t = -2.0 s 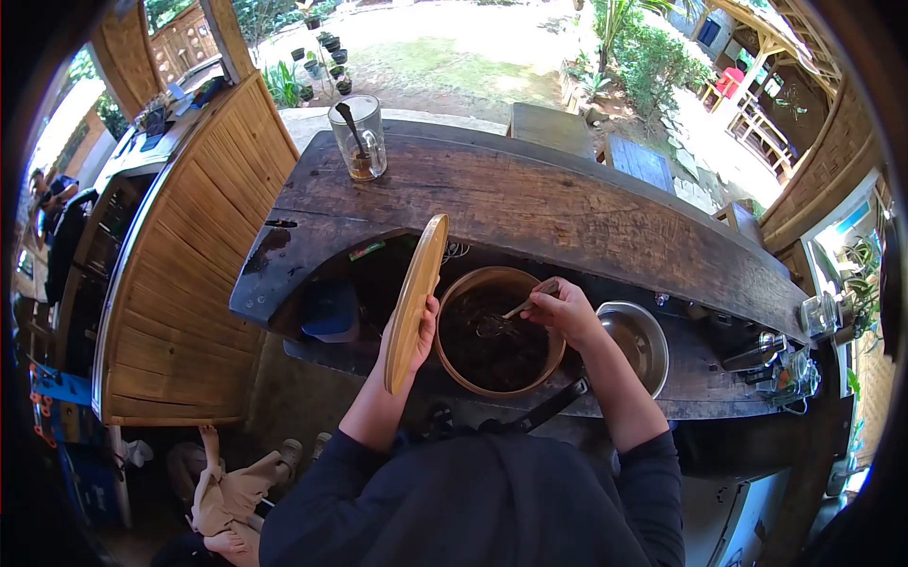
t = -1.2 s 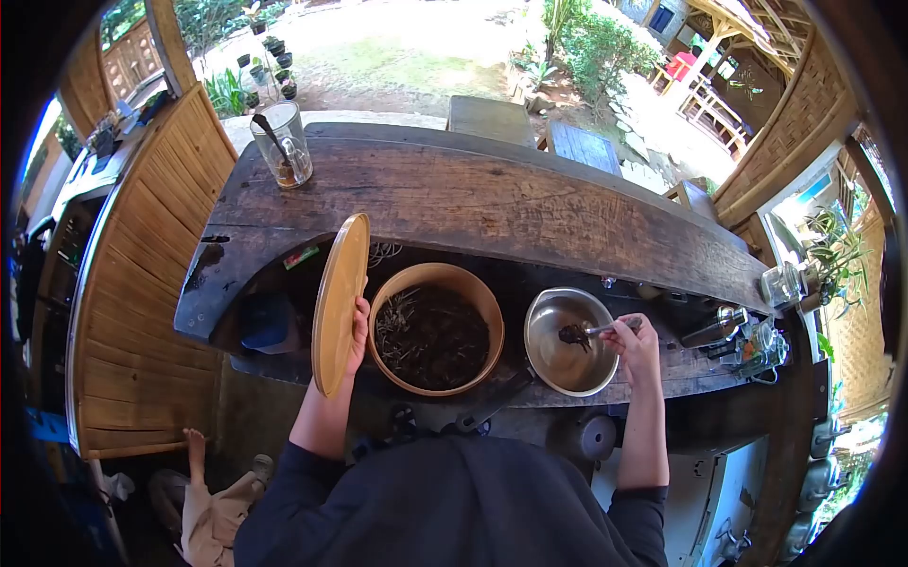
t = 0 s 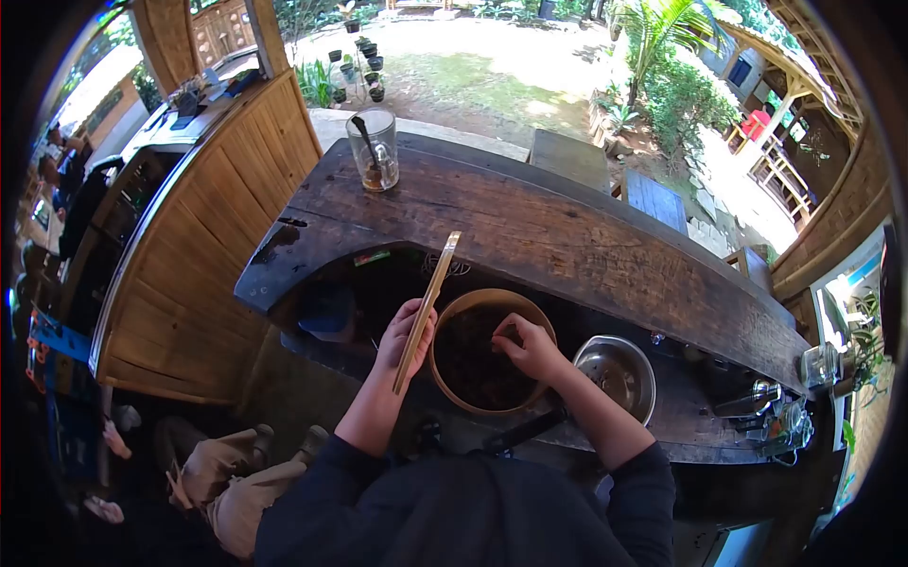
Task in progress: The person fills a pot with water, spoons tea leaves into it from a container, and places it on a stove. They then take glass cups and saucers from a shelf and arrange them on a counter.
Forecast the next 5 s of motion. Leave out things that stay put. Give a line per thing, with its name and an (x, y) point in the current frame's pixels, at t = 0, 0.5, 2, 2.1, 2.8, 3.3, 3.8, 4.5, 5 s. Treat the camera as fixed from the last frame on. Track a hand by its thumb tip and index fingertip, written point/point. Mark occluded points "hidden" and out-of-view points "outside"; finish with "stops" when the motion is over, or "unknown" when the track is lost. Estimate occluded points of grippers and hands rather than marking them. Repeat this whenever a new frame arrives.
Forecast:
round Chocolate Pie lid: (426, 312) (434, 312) (434, 309) (437, 308) (437, 302) (440, 305) (449, 307) stops
metal spoon: (501, 342) (484, 348) (593, 353) (623, 366) (647, 365) (548, 368) (498, 359) (485, 359) (485, 351)
left hand: (418, 308)/(421, 301) (420, 307)/(421, 300) (426, 304)/(427, 298) (429, 304)/(430, 297) (429, 305)/(433, 296) (433, 303)/(434, 299) (420, 300)/(439, 279) (426, 305)/(438, 290) (427, 305)/(440, 290)
right hand: (497, 341)/(500, 335) (484, 344)/(489, 341) (618, 347)/(619, 343) (644, 362)/(645, 358) (658, 375)/(659, 372) (564, 364)/(568, 356) (499, 354)/(503, 353) (493, 347)/(496, 344) (507, 336)/(508, 332)

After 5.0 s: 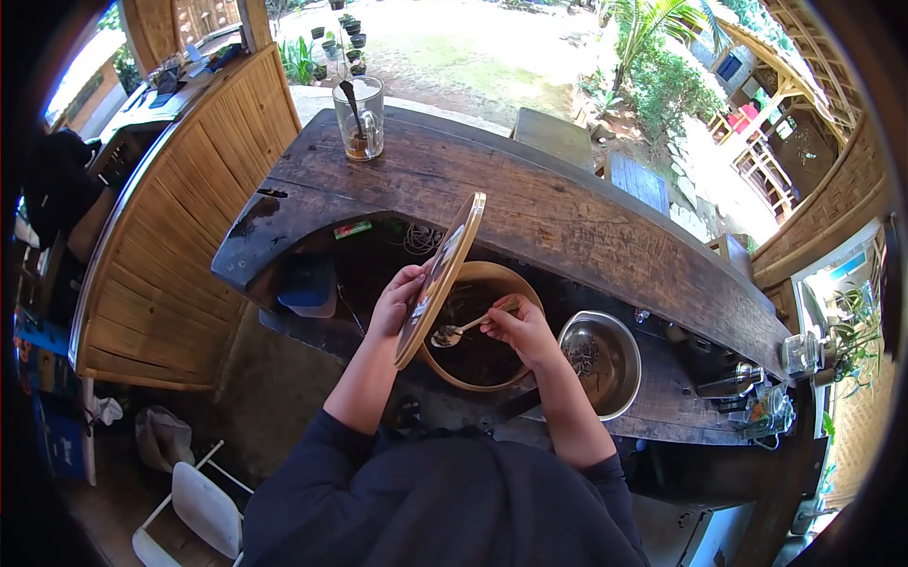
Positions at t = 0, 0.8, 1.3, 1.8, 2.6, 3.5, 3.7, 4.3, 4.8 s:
round Chocolate Pie lid: (440, 281) (428, 272) (448, 308) (481, 321) (417, 299) (417, 290) (417, 290) (417, 290) hidden
round tan tea leaf container: (480, 327) (480, 327) (480, 327) (480, 327) (418, 309) (412, 295) (412, 295) (412, 295) hidden
metal spoon: (471, 325) (629, 360) (556, 315) (555, 317) (430, 286) hidden hidden hidden hidden
steel saucepan with spout and black handle: (597, 366) (597, 366) (597, 366) (597, 366) (597, 366) (597, 366) (600, 367) (673, 445) outside
left hand: (412, 277)/(426, 261) (401, 275)/(406, 266) (384, 273)/(391, 274) (432, 278)/(442, 278) (364, 268)/(371, 264) (518, 397)/(525, 362) (538, 405)/(542, 393) (623, 471)/(619, 469) outside
right hand: (494, 309)/(495, 305) (642, 367)/(644, 364) (552, 313)/(556, 310) (578, 307)/(582, 303) (451, 278)/(467, 273) (651, 354)/(658, 353) (620, 392)/(626, 395) (675, 476)/(678, 465) outside

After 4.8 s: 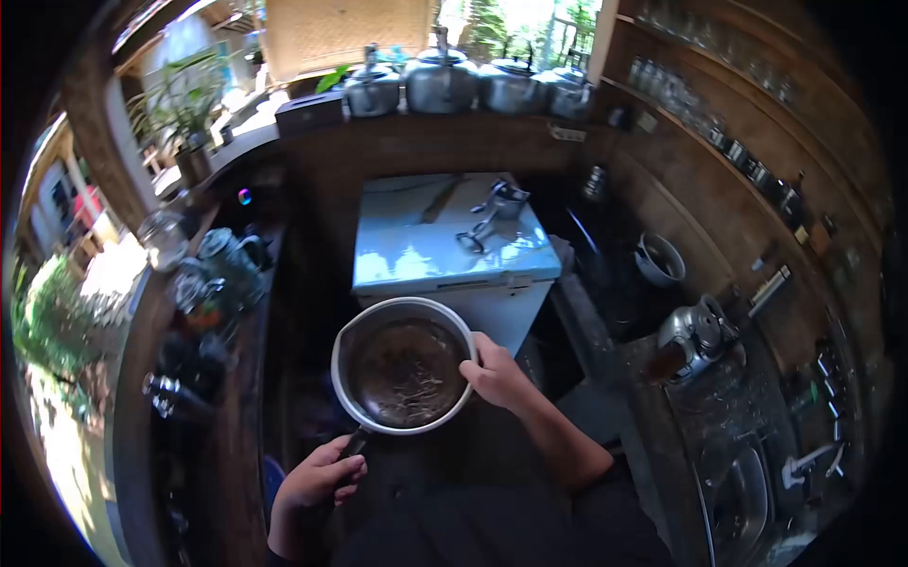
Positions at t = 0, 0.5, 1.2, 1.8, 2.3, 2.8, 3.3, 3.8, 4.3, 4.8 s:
steel saucepan with spout and black handle: (404, 364) (545, 242) (604, 195) (626, 183) (647, 204) (667, 236) (672, 248) (669, 243) (666, 245) (659, 248)
stained saucepan with dark leaves: (660, 258) (660, 258) (661, 248) (665, 244) (708, 246) (717, 260) (715, 255) (713, 255) (708, 247) (681, 205)
left hand: (361, 459)/(366, 455) (488, 268)/(481, 274) (573, 214)/(567, 218) (601, 196)/(597, 199) (619, 210)/(615, 211) (637, 231)/(632, 232) (640, 237)/(637, 239) (637, 233)/(635, 236) (635, 233)/(634, 237) (607, 228)/(614, 238)
right hand: (467, 361)/(464, 348) (584, 269)/(583, 267) (639, 245)/(629, 251) (650, 250)/(645, 250) (692, 253)/(686, 252) (698, 267)/(693, 266) (697, 266)/(692, 264) (695, 268)/(690, 265) (692, 263)/(686, 260) (673, 230)/(666, 229)

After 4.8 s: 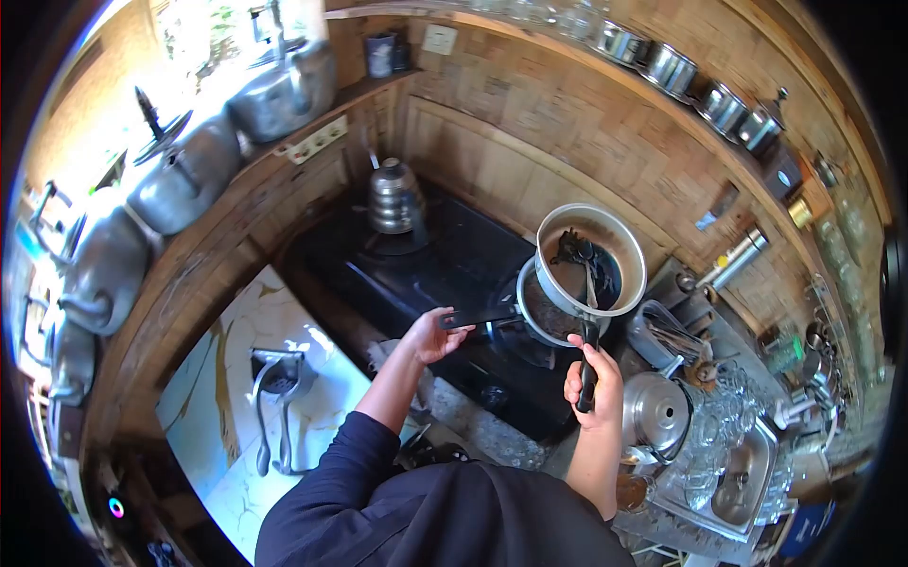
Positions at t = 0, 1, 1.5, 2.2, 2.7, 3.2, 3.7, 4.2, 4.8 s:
stained saucepan with dark leaves: (590, 261) (237, 308) (234, 321) stops
left hand: (450, 309)/(469, 319) (282, 534)/(288, 524) (298, 524)/(301, 510) (379, 458)/(391, 452) (381, 489)/(395, 486) (380, 489)/(395, 488) (381, 486)/(395, 486) (374, 489)/(389, 487) (359, 481)/(373, 480)
right hand: (591, 347)/(573, 339) (266, 323)/(273, 334) (273, 326)/(287, 339) (460, 407)/(466, 420) (484, 404)/(493, 416) (481, 405)/(488, 402) stops

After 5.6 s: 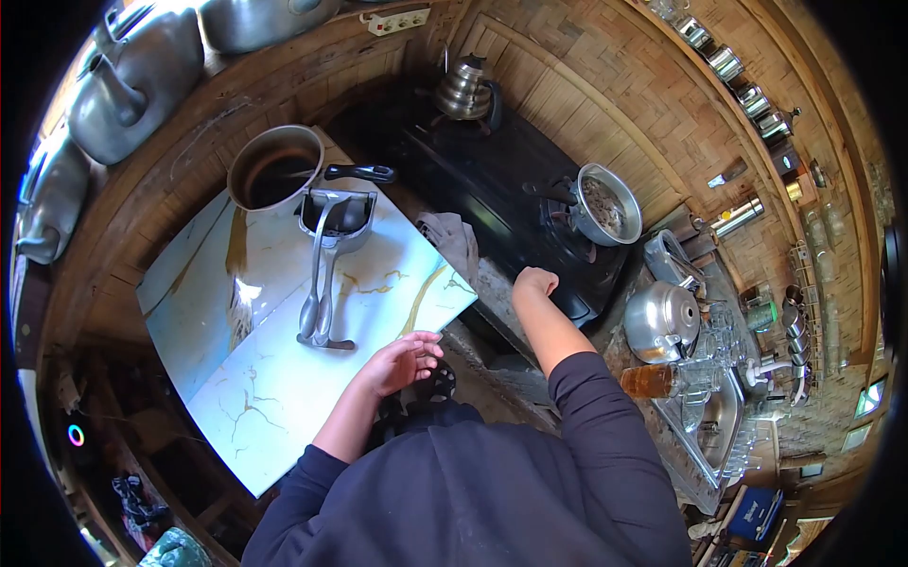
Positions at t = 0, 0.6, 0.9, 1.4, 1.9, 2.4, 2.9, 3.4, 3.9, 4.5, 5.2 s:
black stove knob: (532, 278) (554, 280) (574, 281) hidden hidden hidden hidden hidden hidden hidden hidden
left hand: (419, 343)/(434, 338) (426, 345)/(443, 343) (428, 342)/(446, 344) (426, 393)/(431, 382) outside outside outside outside outside (687, 538)/(690, 529) (836, 308)/(832, 304)
right hand: (530, 295)/(529, 293) (516, 272)/(525, 277) (587, 318)/(577, 327) (548, 373)/(543, 382) (448, 562)/(441, 565) outside unknown

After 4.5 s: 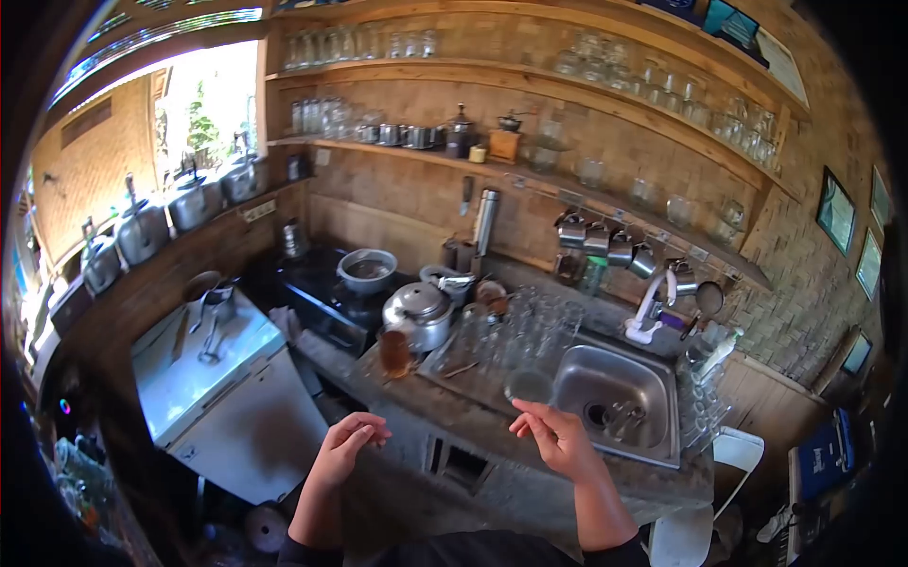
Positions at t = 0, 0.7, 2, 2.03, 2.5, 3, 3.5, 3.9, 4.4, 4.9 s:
glass cup with glass saucer: (546, 147) (546, 147) (546, 131) (546, 131) (536, 123) (513, 169) (471, 249) (457, 296) (418, 320) (305, 407)
left hand: (370, 427)/(383, 423) (466, 164)/(477, 168) (530, 132)/(536, 137) (529, 130)/(535, 135) (515, 121)/(522, 127) (486, 167)/(492, 174) (436, 251)/(444, 248) (424, 304)/(428, 295) (387, 330)/(392, 319) (279, 438)/(275, 419)
right hand: (527, 422)/(516, 405) (567, 173)/(575, 164) (559, 138)/(557, 144) (559, 137)/(558, 143) (561, 132)/(558, 139) (541, 181)/(539, 184) (495, 263)/(497, 259) (485, 307)/(485, 299) (443, 306)/(434, 308) (328, 376)/(317, 381)

